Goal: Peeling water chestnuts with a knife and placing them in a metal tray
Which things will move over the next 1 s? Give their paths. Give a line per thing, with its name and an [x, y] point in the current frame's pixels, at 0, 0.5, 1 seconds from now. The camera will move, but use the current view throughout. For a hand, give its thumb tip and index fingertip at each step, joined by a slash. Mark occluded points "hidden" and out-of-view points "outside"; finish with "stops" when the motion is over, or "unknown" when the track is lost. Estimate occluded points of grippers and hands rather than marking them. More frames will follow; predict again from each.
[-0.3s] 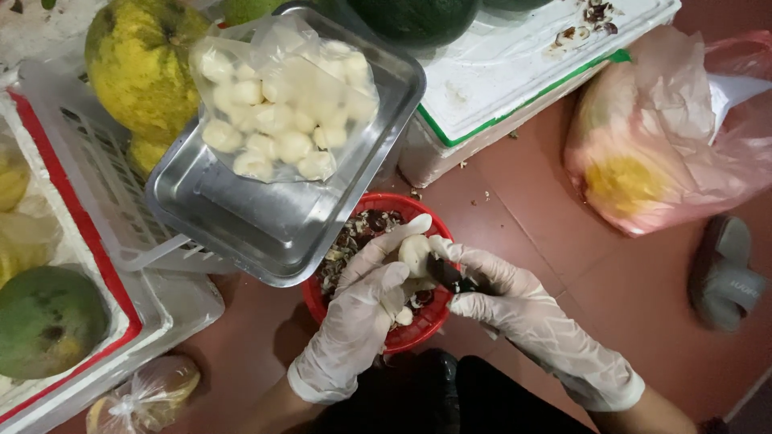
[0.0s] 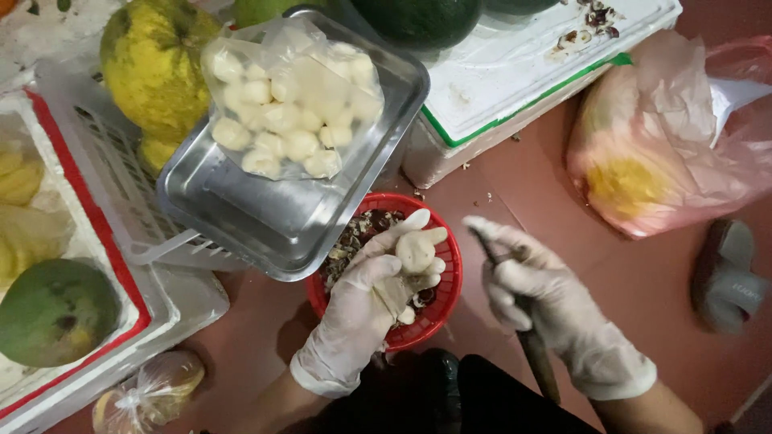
peeled white water chestnut: [415, 251] [419, 262] [412, 290]
dark-handled knife: [521, 311] [541, 362] [481, 338]
left hand: [401, 266]/[423, 215] [396, 273]/[427, 222] [397, 314]/[417, 239]
right hand: [496, 275]/[469, 226] [494, 306]/[471, 263] [459, 363]/[441, 274]

